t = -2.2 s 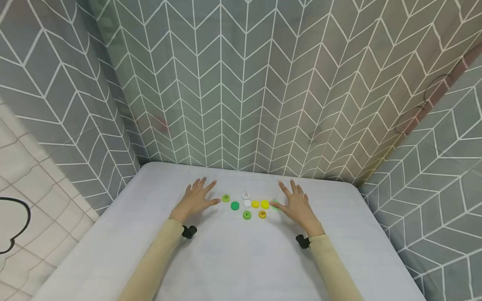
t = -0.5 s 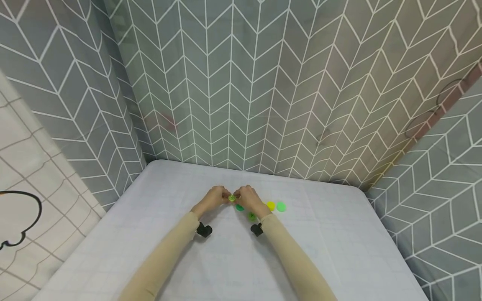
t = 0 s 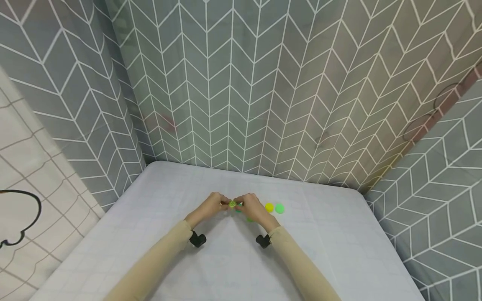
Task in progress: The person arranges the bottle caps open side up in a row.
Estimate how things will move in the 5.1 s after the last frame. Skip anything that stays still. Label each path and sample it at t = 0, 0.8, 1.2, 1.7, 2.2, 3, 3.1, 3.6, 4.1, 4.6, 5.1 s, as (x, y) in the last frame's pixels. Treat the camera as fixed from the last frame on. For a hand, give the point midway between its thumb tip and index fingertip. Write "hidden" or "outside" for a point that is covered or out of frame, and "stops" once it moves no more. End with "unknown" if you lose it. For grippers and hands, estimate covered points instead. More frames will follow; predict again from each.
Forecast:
yellow-green bottle cap: (232, 204) (230, 207) (229, 205) (229, 216) (228, 227) stops
left hand: (229, 208) (227, 209) (225, 205) (224, 216) (223, 227) (222, 226) (222, 224) (229, 206) (231, 195) (232, 204) (235, 210)
right hand: (231, 206) (229, 208) (229, 207) (232, 218) (230, 229) (229, 227) (229, 225) (240, 207) (248, 196) (242, 204) (240, 208)

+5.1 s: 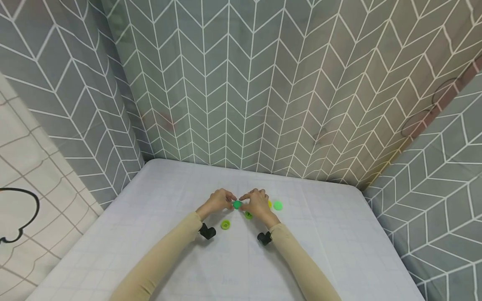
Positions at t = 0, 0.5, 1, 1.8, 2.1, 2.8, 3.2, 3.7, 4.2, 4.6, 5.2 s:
dark green bottle cap: (237, 205) (237, 205) (237, 205) (240, 202) (238, 201) (238, 201) (238, 205) (238, 216) (236, 223) stops
left hand: (233, 207) (233, 207) (233, 207) (236, 204) (236, 203) (235, 201) (234, 205) (234, 214) (234, 220) stops
right hand: (238, 205) (237, 207) (236, 207) (239, 204) (238, 203) (240, 202) (241, 207) (242, 218) (241, 225) stops

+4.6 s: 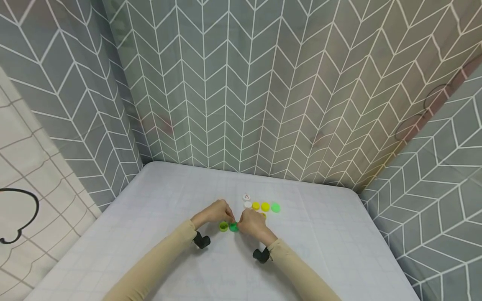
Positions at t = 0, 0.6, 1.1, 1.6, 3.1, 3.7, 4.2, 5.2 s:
lime green bottle cap: (247, 217) (247, 217) (247, 217) (247, 217) (247, 215) (246, 211) (246, 209) (248, 206)
left hand: (232, 225) (232, 225) (235, 215) (239, 209) (244, 219) (243, 214) (243, 212) (244, 206)
right hand: (238, 230) (239, 230) (239, 221) (249, 213) (248, 219) (247, 214) (247, 211) (250, 208)

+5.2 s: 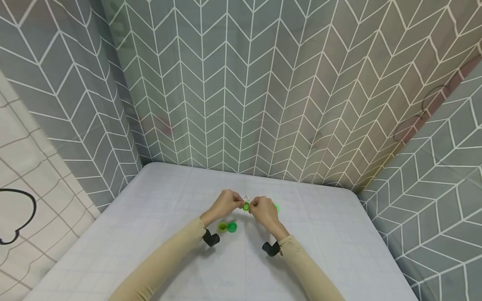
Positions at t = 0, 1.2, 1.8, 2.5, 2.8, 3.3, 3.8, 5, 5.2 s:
lime green bottle cap: (246, 207) (241, 229) stops
left hand: (243, 207) (240, 227) (241, 226) (242, 202) (243, 198) (243, 200) (244, 206) stops
right hand: (249, 209) (245, 232) (245, 227) (252, 202) (253, 198) (251, 199) (248, 205) (247, 210) (246, 209)

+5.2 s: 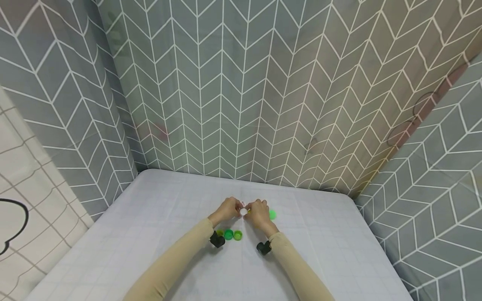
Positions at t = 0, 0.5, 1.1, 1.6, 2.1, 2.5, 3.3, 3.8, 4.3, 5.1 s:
plain white bottle cap: (243, 212) (244, 210) (244, 207) (245, 203) (248, 210) (249, 219) (247, 236) stops
left hand: (240, 215) (240, 214) (240, 209) (242, 206) (244, 210) (247, 218) (247, 234) (247, 233) (245, 219) (239, 206)
right hand: (243, 215) (243, 213) (244, 209) (244, 206) (249, 213) (254, 225) (253, 241) (251, 240) (251, 223) (243, 207)

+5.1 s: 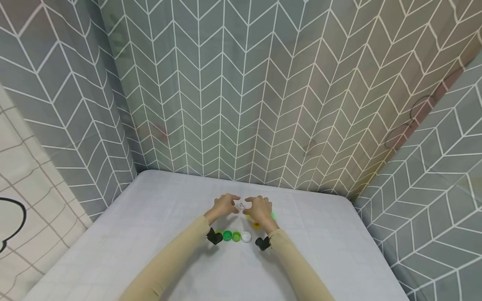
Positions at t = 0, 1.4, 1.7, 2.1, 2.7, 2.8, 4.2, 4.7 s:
white bottle cap with red logo: (241, 206) (240, 205) (241, 205) (243, 209) (244, 212) (244, 212) (249, 217) (253, 219)
left hand: (238, 207) (236, 209) (237, 209) (239, 212) (242, 216) (241, 216) (245, 216) (250, 218)
right hand: (242, 208) (241, 209) (241, 209) (242, 212) (245, 215) (245, 215) (253, 219) (259, 225)

